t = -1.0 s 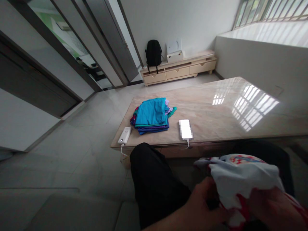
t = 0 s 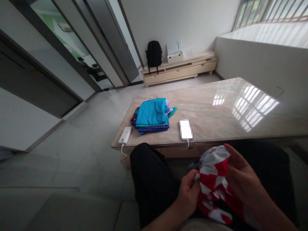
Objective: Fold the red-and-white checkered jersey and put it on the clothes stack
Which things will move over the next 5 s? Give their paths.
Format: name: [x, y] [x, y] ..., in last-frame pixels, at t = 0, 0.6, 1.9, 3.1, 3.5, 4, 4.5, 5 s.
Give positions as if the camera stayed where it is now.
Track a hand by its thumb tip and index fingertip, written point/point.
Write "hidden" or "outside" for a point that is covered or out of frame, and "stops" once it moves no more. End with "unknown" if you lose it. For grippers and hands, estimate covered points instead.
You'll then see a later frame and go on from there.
red-and-white checkered jersey: [214, 180] [201, 179] [209, 175] [203, 173] [202, 170] [200, 169] [200, 170] [201, 172]
left hand: [204, 180]/[206, 184] [188, 204]/[179, 187] [172, 173]/[181, 167] [175, 163]/[177, 163] [173, 160]/[174, 157] [189, 160]/[188, 159] [200, 174]/[202, 174] [200, 174]/[204, 174]
right hand: [223, 164]/[222, 147] [233, 146]/[231, 141] [241, 165]/[228, 151] unknown

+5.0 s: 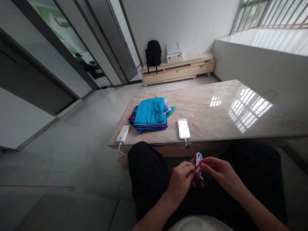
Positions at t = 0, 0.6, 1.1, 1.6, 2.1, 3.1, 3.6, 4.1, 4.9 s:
red-and-white checkered jersey: [198, 169] [195, 169] [200, 168] [203, 171] [208, 170] [229, 165] [267, 11] [234, 106] [226, 126]
left hand: [197, 172]/[201, 172] [187, 159]/[188, 159] [196, 157]/[193, 158] [197, 163]/[198, 161] [204, 171]/[199, 168] [192, 164]/[191, 166] outside [193, 118]/[197, 119] [185, 134]/[187, 135]
right hand: [200, 167]/[199, 164] [202, 163]/[204, 163] [205, 164]/[199, 155] [202, 165]/[201, 163] [213, 161]/[208, 156] [273, 156]/[266, 144] unknown

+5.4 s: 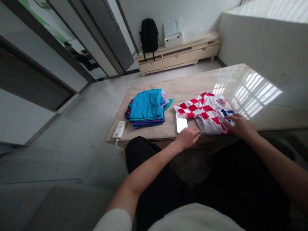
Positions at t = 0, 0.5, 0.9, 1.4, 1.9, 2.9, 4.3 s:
red-and-white checkered jersey: [209, 114] [211, 113] [208, 115] [216, 170] [114, 44] [146, 105] [147, 102]
left hand: [200, 135]/[201, 133] [209, 133]/[212, 131] [204, 132]/[208, 130] [170, 100]/[173, 100] [89, 32]/[92, 31] [140, 123]/[141, 118] [145, 117]/[148, 112]
right hand: [221, 123]/[224, 118] [231, 134]/[230, 128] [234, 132]/[233, 131] [212, 97]/[214, 93] [123, 19]/[142, 23] [185, 147]/[181, 147] [170, 176]/[167, 178]

